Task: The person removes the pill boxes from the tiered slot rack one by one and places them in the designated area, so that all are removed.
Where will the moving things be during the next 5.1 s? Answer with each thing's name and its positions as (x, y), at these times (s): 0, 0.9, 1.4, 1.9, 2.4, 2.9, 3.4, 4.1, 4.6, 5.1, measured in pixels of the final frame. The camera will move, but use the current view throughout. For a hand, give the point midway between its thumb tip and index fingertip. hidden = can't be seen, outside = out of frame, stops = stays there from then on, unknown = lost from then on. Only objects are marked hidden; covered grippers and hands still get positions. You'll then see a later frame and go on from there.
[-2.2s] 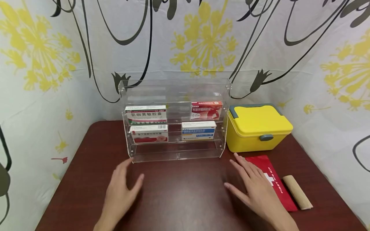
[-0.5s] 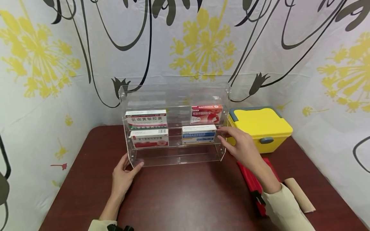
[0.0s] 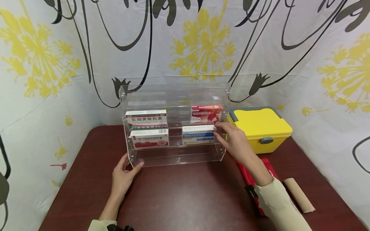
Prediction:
blue and white pill box: (198, 135) (197, 135) (197, 134) (200, 126) (205, 126) (208, 145) (210, 163) (212, 180) stops
right hand: (218, 131) (214, 132) (216, 128) (221, 122) (227, 121) (229, 136) (229, 152) (227, 167) (226, 168) (224, 170)

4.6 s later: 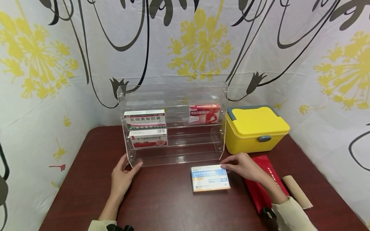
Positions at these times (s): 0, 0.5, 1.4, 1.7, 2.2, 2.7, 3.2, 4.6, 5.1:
right hand: (224, 167) (222, 168) (222, 168) (224, 164) (206, 148) (186, 134) (171, 133) (166, 134) (169, 126)

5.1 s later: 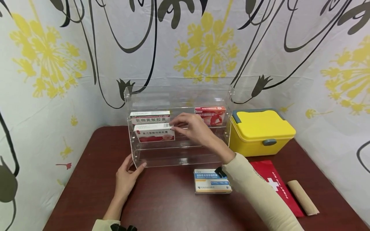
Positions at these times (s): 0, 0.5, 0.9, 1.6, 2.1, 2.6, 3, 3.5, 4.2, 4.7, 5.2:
white pill box with red stripe: (154, 133) (153, 132) (157, 160) (166, 187) stops
right hand: (174, 127) (177, 127) (180, 150) (185, 173) (185, 173) (185, 173) (184, 173) (192, 166) (223, 121) (223, 112) (222, 113)

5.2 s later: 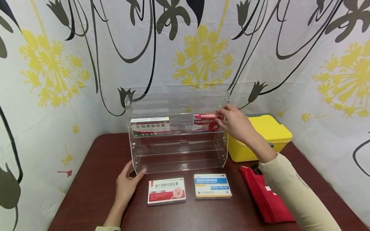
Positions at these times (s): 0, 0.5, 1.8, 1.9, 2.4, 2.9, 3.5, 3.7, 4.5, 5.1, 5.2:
red pill box: (208, 123) (208, 123) (208, 115) (208, 114) (208, 109) (211, 127) (213, 170) (213, 183) (221, 217) stops
right hand: (219, 118) (220, 118) (223, 108) (224, 107) (228, 102) (231, 120) (231, 159) (231, 171) (235, 201) stops

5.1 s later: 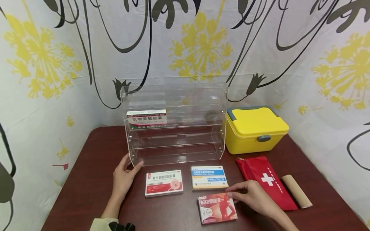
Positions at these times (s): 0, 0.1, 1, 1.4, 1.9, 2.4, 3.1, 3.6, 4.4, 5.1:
right hand: (230, 194) (230, 194) (229, 195) (233, 190) (219, 165) (194, 127) (171, 110) (169, 111) (167, 113) (169, 106)

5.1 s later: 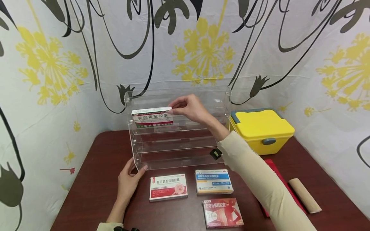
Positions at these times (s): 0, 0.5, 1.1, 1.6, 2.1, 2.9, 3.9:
white, green and magenta pill box: (153, 117) (150, 108) (150, 121) (154, 146) (162, 175) (170, 213) (171, 218)
right hand: (172, 110) (172, 100) (174, 112) (178, 134) (185, 162) (190, 196) (189, 204)

